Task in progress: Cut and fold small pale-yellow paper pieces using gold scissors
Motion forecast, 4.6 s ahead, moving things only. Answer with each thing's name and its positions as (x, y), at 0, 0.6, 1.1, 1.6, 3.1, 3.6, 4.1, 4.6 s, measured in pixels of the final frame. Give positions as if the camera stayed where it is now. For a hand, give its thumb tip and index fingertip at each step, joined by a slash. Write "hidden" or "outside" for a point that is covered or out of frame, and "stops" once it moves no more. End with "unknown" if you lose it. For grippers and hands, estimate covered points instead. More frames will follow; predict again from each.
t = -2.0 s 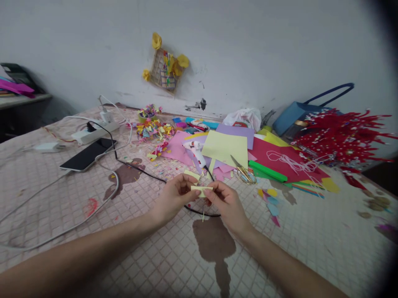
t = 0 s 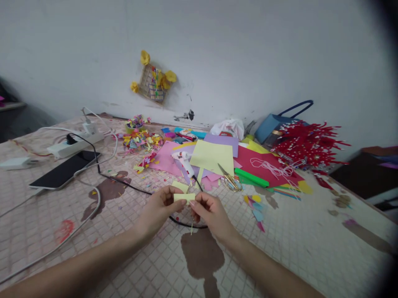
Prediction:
small creased pale-yellow paper piece: (185, 197) (184, 201) (185, 200) (184, 203) (182, 205) (182, 205) (184, 203) (186, 199)
left hand: (187, 201)/(182, 196) (190, 207)/(184, 197) (188, 202)/(183, 195) (190, 204)/(187, 205) (190, 205)/(185, 210) (190, 205)/(185, 210) (192, 209)/(190, 213) (188, 200)/(188, 210)

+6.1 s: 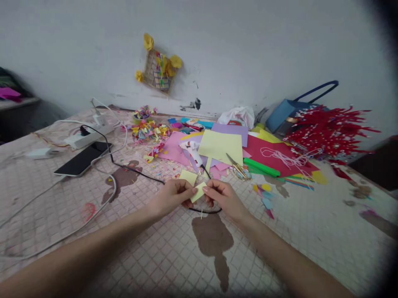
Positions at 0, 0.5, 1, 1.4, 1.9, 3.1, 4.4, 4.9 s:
small creased pale-yellow paper piece: (198, 192) (198, 193) (203, 194) (202, 192) (202, 192) (201, 193) (200, 181) (214, 166)
left hand: (199, 188)/(195, 197) (198, 186)/(195, 197) (202, 196)/(196, 204) (200, 191)/(194, 202) (200, 192)/(196, 202) (200, 188)/(196, 196) (195, 176)/(193, 181) (186, 174)/(186, 176)
right hand: (205, 187)/(207, 196) (206, 187)/(208, 194) (207, 184)/(208, 191) (207, 186)/(210, 193) (208, 185)/(209, 191) (206, 188)/(206, 187) (207, 188)/(205, 187) (228, 180)/(220, 175)

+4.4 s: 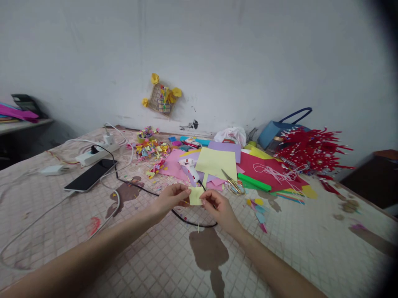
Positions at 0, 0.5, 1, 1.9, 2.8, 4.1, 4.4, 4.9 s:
small creased pale-yellow paper piece: (197, 196) (208, 182) (214, 178) stops
small pale-yellow paper square: (186, 193) (186, 193) (186, 193) (192, 200) (191, 198) (195, 200) (192, 200) (190, 204)
left hand: (193, 191)/(191, 195) (184, 189)/(184, 191) (178, 186)/(178, 186) (191, 189)/(189, 189) (189, 196)/(187, 192) (194, 203)/(190, 205) (194, 203)/(187, 203) (195, 206)/(190, 202)
right hand: (203, 202)/(201, 201) (220, 194)/(214, 190) (217, 179)/(217, 170) (195, 199)/(194, 194) (196, 199)/(197, 199) (195, 199)/(196, 200) (195, 198)/(194, 202) (194, 201)/(195, 205)

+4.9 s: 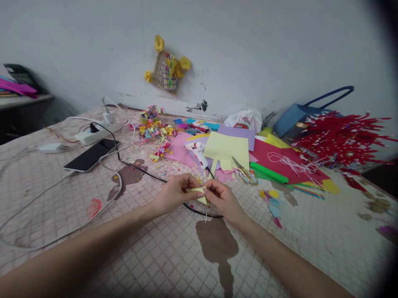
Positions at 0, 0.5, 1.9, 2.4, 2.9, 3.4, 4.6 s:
left hand: (204, 195)/(198, 190) (203, 195)/(198, 190) (202, 191)/(201, 193) (198, 177)/(203, 192) (202, 188)/(201, 191) stops
right hand: (203, 190)/(204, 194) (202, 191)/(203, 196) (206, 187)/(207, 193) (210, 184)/(212, 192) (210, 185)/(212, 193) (208, 185)/(208, 194) (207, 187)/(207, 195)

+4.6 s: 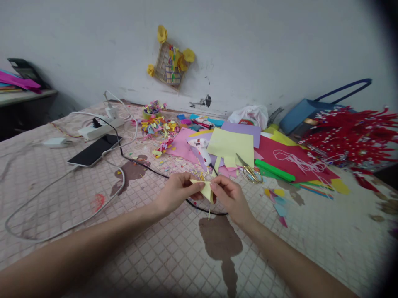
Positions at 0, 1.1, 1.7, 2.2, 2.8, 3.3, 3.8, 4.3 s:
left hand: (206, 185)/(202, 189) (204, 180)/(203, 188) (205, 183)/(202, 187) (204, 185)/(200, 189) (208, 188)/(204, 198) (208, 191)/(205, 197) (208, 187)/(207, 194) (208, 185)/(206, 191)

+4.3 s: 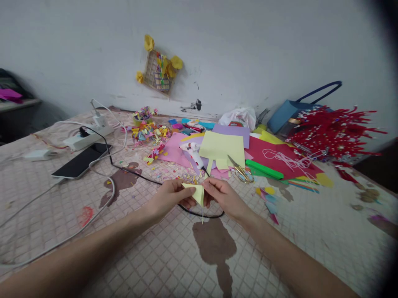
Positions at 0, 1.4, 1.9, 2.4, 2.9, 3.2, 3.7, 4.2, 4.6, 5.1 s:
small pale-yellow paper square: (197, 193) (198, 194) (199, 196) (197, 193) (198, 192) (199, 191) (198, 197) (197, 197) (196, 186) (189, 188)
left hand: (199, 189)/(198, 195) (199, 192)/(197, 198) (200, 192)/(197, 203) (203, 200)/(198, 207) (205, 212)/(200, 210) (204, 208)/(198, 207) (196, 186)/(191, 195) (194, 183)/(189, 194) (190, 177)/(186, 188) (196, 188)/(191, 190)
right hand: (204, 183)/(202, 195) (201, 190)/(203, 196) (202, 190)/(205, 195) (202, 188)/(205, 195) (203, 188)/(205, 195) (203, 187)/(206, 195) (201, 189)/(206, 197) (203, 186)/(203, 197) (198, 190)/(202, 196) (195, 197)/(198, 203)

